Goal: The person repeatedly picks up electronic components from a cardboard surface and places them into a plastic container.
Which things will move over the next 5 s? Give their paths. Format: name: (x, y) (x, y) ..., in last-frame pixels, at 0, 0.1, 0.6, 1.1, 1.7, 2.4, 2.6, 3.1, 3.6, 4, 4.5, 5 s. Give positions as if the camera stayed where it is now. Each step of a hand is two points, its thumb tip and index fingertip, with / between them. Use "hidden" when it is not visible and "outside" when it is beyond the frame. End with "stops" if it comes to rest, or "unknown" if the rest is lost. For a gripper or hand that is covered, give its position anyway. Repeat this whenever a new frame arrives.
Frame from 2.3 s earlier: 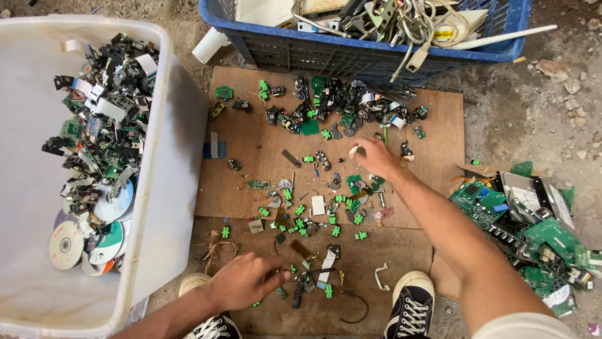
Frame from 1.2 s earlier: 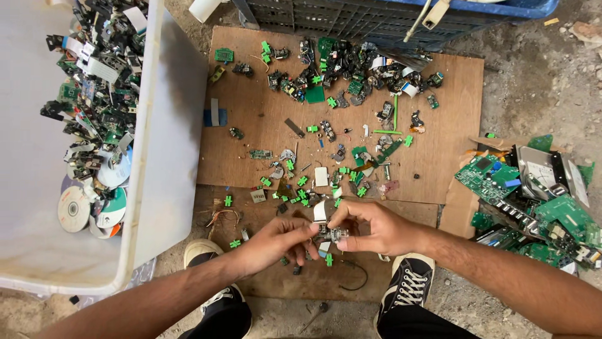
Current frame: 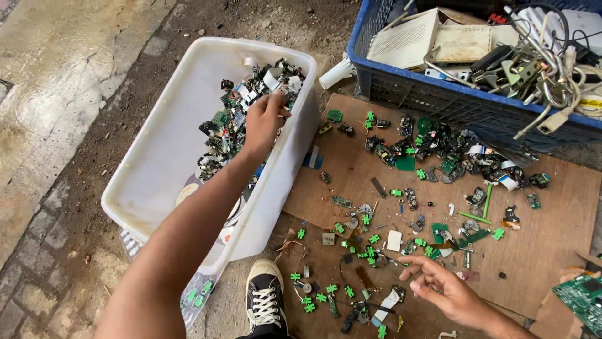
optical pickup with white ribbon cable: (277, 93) (276, 107) stops
small dark optical pickup: (475, 198) (475, 198) (475, 198) (483, 198) (451, 207) (383, 263) (380, 266) (358, 204) (266, 80) hidden hidden hidden
left hand: (279, 95)/(287, 106) (270, 100)/(282, 113) (342, 242)/(338, 233) (339, 309)/(343, 301) (344, 314)/(346, 308) (372, 267)/(364, 285) (371, 272)/(362, 282) (358, 218)/(343, 227) (270, 78)/(273, 95) (274, 114)/(276, 125) (336, 246)/(335, 254) (335, 263)/(331, 272)
right hand: (414, 285)/(400, 260) (414, 283)/(399, 260) (421, 268)/(414, 253) (484, 216)/(484, 187) (438, 219)/(447, 199) (388, 284)/(368, 255) (388, 285)/(369, 256) (387, 272)/(381, 244) (389, 277)/(379, 263) (396, 278)/(386, 262) (415, 231)/(412, 222) (431, 167)/(412, 143)

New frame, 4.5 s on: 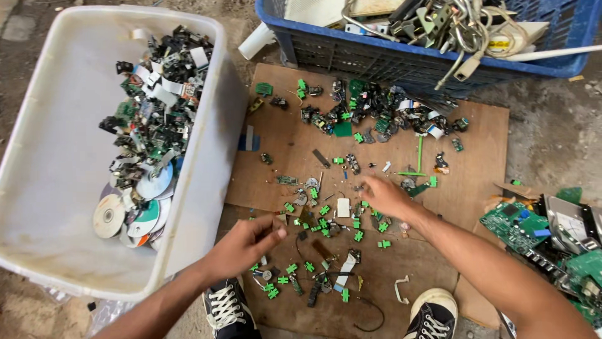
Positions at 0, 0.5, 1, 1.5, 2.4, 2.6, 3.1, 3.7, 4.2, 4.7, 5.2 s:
optical pickup with blue-tipped ribbon: hidden hidden (363, 117) (358, 143) (355, 274) (353, 272) (260, 147) hidden hidden hidden hidden
left hand: (284, 234)/(284, 243) (286, 251)/(285, 260) (289, 251)/(287, 259) (295, 253)/(292, 263) (347, 282)/(343, 286) (346, 280)/(340, 288) (261, 164)/(267, 169) (168, 55)/(153, 49) (300, 244)/(293, 246) (310, 283)/(312, 286) (301, 278)/(301, 282)
right hand: (362, 195)/(359, 186) (369, 128)/(348, 107) (368, 133)/(349, 117) (361, 150)/(363, 147) (367, 281)/(362, 255) (368, 272)/(359, 250) (367, 247)/(358, 234) (366, 244)/(357, 232) (374, 245)/(366, 234) (386, 170)/(386, 161) (376, 144)/(380, 125)

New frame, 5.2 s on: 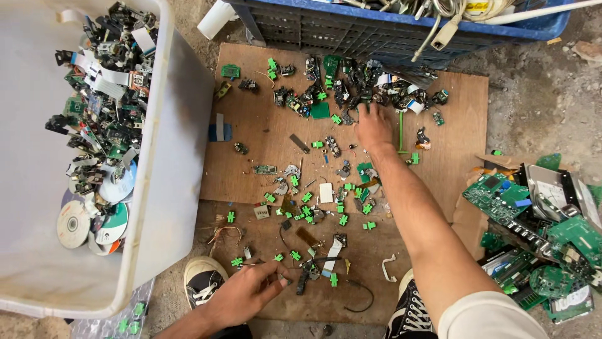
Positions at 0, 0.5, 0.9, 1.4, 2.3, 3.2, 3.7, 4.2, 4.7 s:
small gray metal component: (365, 105) (367, 151) (347, 171) (319, 268) (316, 288) (142, 101) hidden hidden hidden
left hand: (285, 282)/(286, 285) (290, 284)/(293, 285) (292, 282)/(293, 284) (317, 287)/(307, 292) (308, 269)/(303, 308) (149, 114)/(164, 131) (163, 134)/(160, 124) (290, 286)/(281, 281) (291, 289)/(289, 281)
right hand: (356, 129)/(359, 108) (366, 147)/(360, 147) (345, 167)/(340, 164) (322, 251)/(318, 242) (326, 280)/(322, 269) (339, 242)/(331, 231) (340, 244)/(334, 237) (347, 174)/(345, 158) (341, 169)/(333, 159)

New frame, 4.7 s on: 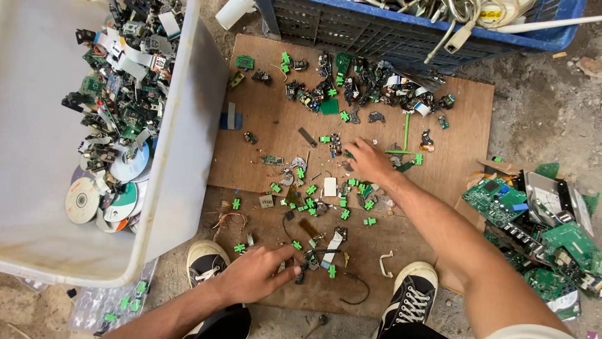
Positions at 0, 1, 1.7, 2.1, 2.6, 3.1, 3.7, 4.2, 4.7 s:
small green circuit module: (349, 152) (328, 252) (220, 132) hidden hidden hidden hidden hidden hidden
optical pickup with amber ribbon: (369, 191) (369, 191) (369, 191) (369, 191) (369, 191) (369, 191) (380, 188) (356, 196) (326, 253)
left hand: (299, 270)/(297, 263) (326, 270)/(324, 270) (224, 144)/(221, 158) (116, 32)/(138, 51) (213, 143)/(217, 129) (292, 253)/(290, 251) (294, 258)/(286, 259) (294, 258)/(289, 260) (321, 275)/(321, 236)
right hand: (349, 163)/(342, 152) (331, 270)/(324, 243) (329, 246)/(318, 204) (336, 238)/(328, 200) (350, 232)/(340, 210) (375, 213)/(370, 208) (377, 191)/(367, 162) (355, 207)/(354, 189) (331, 247)/(318, 253)

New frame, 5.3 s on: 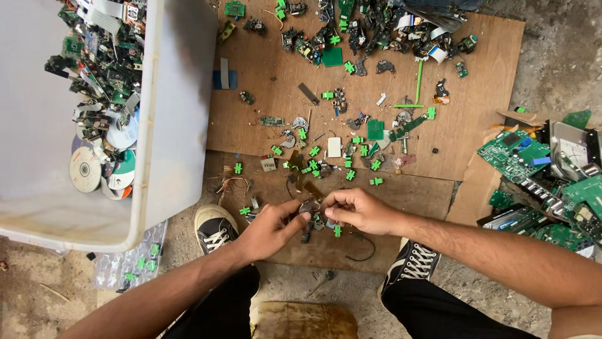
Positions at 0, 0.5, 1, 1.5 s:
optical pickup with amber ribbon: (313, 213) (250, 141) hidden hidden
left hand: (309, 218)/(304, 225) (257, 143)/(261, 161) outside/(100, 32) (227, 150)/(234, 166)
right hand: (326, 212)/(321, 213) (354, 195)/(352, 188) (360, 186)/(357, 182) (369, 178)/(367, 173)

